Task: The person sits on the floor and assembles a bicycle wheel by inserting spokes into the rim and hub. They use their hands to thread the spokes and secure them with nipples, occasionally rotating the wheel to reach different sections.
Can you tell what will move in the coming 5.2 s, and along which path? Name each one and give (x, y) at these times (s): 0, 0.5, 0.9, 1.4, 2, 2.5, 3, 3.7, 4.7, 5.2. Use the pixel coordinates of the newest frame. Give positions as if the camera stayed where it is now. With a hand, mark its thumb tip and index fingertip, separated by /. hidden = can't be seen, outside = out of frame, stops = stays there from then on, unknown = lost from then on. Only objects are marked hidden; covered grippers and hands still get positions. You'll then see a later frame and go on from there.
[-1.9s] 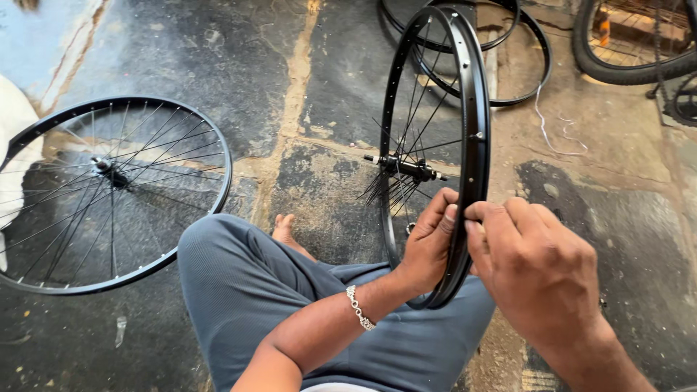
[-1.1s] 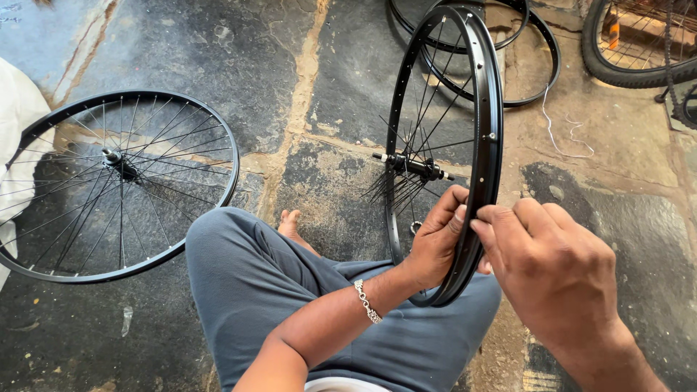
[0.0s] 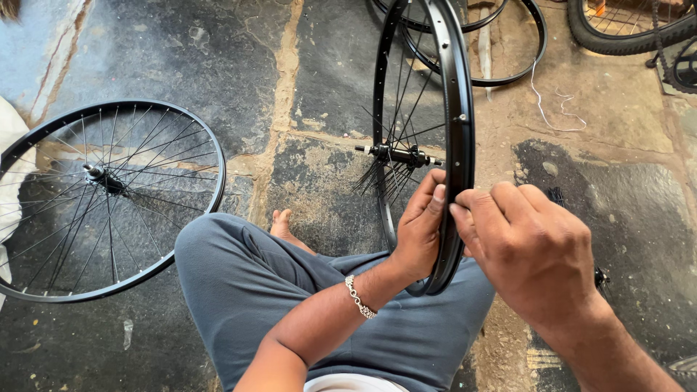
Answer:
partly laced black bicycle wheel: (419, 145) (421, 147) (422, 150) (427, 150) (423, 151) (430, 155) (436, 172) (433, 171) (436, 161) (457, 171)
left hand: (438, 187)/(459, 191) (439, 178)/(462, 199) (443, 183)/(465, 202) (449, 195)/(464, 202) (441, 197)/(461, 200) (441, 192)/(465, 204) (458, 198)/(482, 221) (456, 199)/(481, 211) (441, 253)/(442, 229) (435, 272)/(441, 259)
right hand: (456, 210)/(469, 202) (460, 209)/(470, 202) (462, 214)/(469, 202) (467, 219)/(474, 201) (482, 219)/(500, 210) outside outside (408, 389)/(413, 391) (451, 282)/(455, 274) (478, 283)/(481, 271)

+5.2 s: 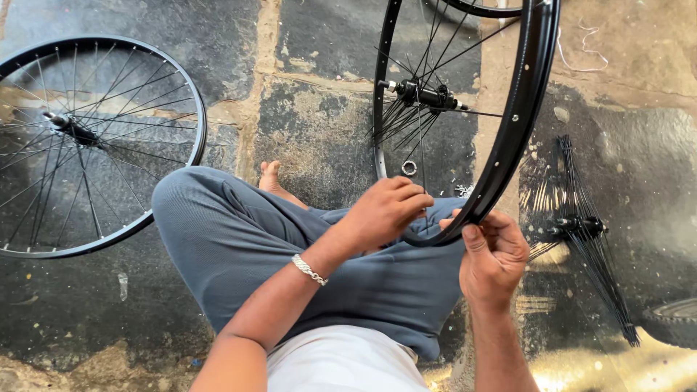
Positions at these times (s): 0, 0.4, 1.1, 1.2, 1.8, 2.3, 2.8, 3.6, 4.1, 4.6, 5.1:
partly laced black bicycle wheel: (455, 100) (439, 108) (443, 107) (446, 107) (450, 110) (449, 111) (448, 111) (444, 106) (444, 97) stops
left hand: (424, 216)/(431, 202) (437, 189)/(444, 185) (449, 181)/(449, 179) (450, 183)/(451, 180) (461, 192)/(477, 199) (466, 191)/(477, 200) (466, 192)/(476, 201) (460, 185)/(465, 192) (447, 186)/(454, 190) stops
right hand: (469, 228)/(474, 215) (456, 235)/(464, 223) (459, 238)/(468, 225) (460, 239)/(468, 224) (496, 246)/(493, 238) (482, 229)/(494, 225) (470, 225)/(485, 221) (462, 215)/(481, 209) (451, 218)/(472, 203) (453, 218)/(468, 198) (456, 213)/(465, 199)

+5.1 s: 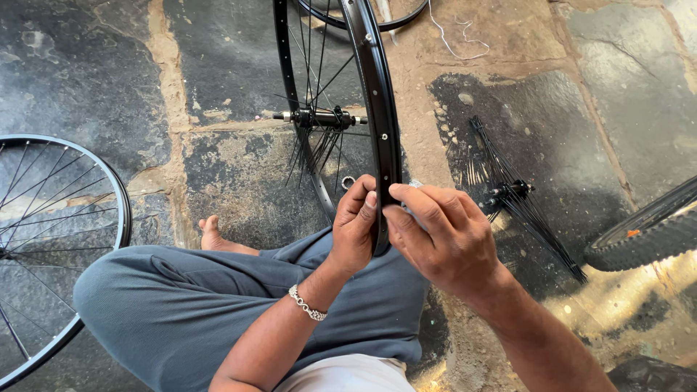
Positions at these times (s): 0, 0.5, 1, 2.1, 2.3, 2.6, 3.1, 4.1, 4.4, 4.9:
left hand: (371, 193)/(383, 197) (371, 194)/(381, 197) (370, 193)/(382, 198) (373, 193)/(384, 199) (375, 193)/(386, 198) (379, 192)/(391, 197) (386, 191)/(398, 196) (387, 192)/(402, 199) (391, 205)/(401, 198) (387, 199)/(394, 193)
right hand: (387, 217)/(389, 202) (385, 223)/(385, 201) (382, 224)/(387, 203) (387, 221)/(391, 205) (390, 218)/(390, 202) (390, 221)/(398, 205) (398, 215)/(408, 205) (401, 216)/(409, 207) (402, 211)/(407, 205) (393, 216)/(401, 200)

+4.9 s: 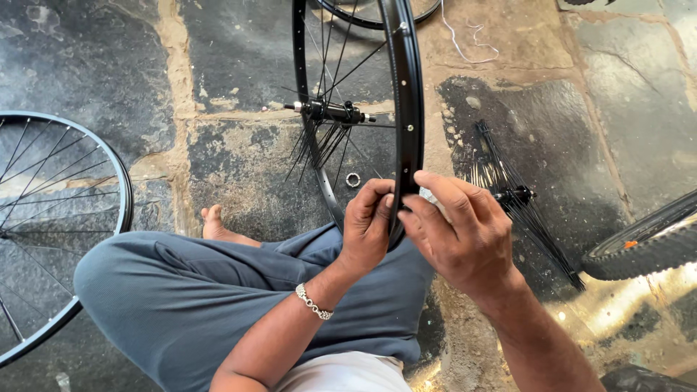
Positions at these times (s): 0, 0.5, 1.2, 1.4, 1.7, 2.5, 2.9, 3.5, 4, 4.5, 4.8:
partly laced black bicycle wheel: (355, 112) (360, 118) (362, 115) (360, 115) (361, 116) (370, 100) (363, 103) (353, 114) (391, 116) stops
left hand: (394, 195)/(402, 190) (397, 198)/(405, 193) (403, 195)/(412, 193) (403, 196)/(413, 192) (403, 196)/(413, 192) (406, 118)/(404, 95) (323, 127)/(319, 129) (359, 151)/(357, 173) (350, 121)/(352, 118) (355, 134)/(346, 136) (373, 180)/(374, 172)
right hand: (402, 212)/(411, 196) (410, 215)/(422, 208) (412, 208)/(423, 204) (411, 208)/(418, 203) (411, 209)/(418, 205) (398, 212)/(412, 193) (394, 201)/(407, 177) (379, 220)/(377, 218) (395, 223)/(392, 216) stops

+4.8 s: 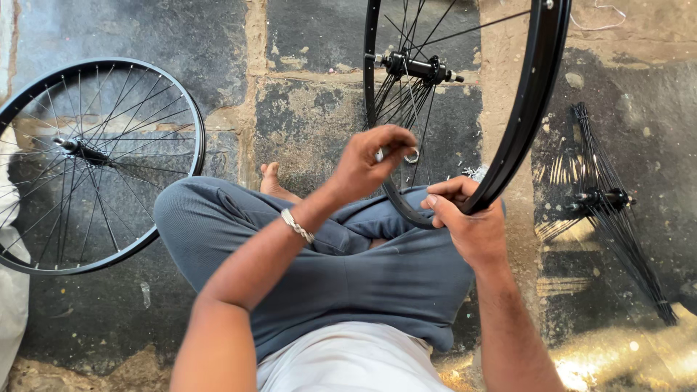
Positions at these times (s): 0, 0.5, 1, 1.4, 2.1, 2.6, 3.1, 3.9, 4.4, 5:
partly laced black bicycle wheel: (453, 81) (431, 77) (409, 37) outside outside outside outside (462, 27) (400, 56) (368, 53)
left hand: (413, 151)/(417, 142) (463, 146)/(476, 156) (424, 113)/(430, 118) (467, 65)/(474, 76) (484, 71)/(506, 65) (480, 65)/(499, 67) (481, 65)/(502, 67) (477, 87)/(497, 101) (429, 110)/(452, 119) (412, 111)/(430, 120)
right hand: (433, 199)/(431, 191) (430, 209)/(432, 203) (448, 180)/(451, 156) (482, 134)/(477, 114) (490, 135)/(487, 131) (484, 140)/(487, 133) (489, 146)/(491, 141) (577, 157)/(577, 152) (549, 140)/(537, 140) (419, 134)/(424, 118)

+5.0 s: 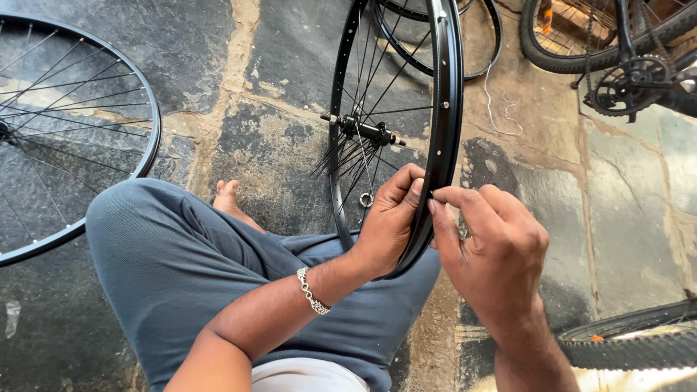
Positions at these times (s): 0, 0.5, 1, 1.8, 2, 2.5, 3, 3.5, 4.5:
partly laced black bicycle wheel: (392, 131) (386, 125) (376, 122) (389, 130) (405, 136) (411, 140) (415, 140) (417, 139) (423, 123)
left hand: (418, 181)/(430, 190) (406, 181)/(424, 191) (397, 175)/(410, 187) (432, 180)/(443, 188) (442, 183)/(454, 187) (450, 185)/(461, 192) (465, 182)/(473, 192) (463, 183)/(471, 193) (462, 199)/(476, 179)
right hand: (434, 202)/(443, 192) (428, 197)/(435, 188) (421, 193)/(447, 154) (453, 189)/(457, 179) (464, 193)/(465, 180) (464, 193)/(446, 181) (475, 190)/(445, 194) (468, 193)/(439, 185) (479, 184)/(453, 178)

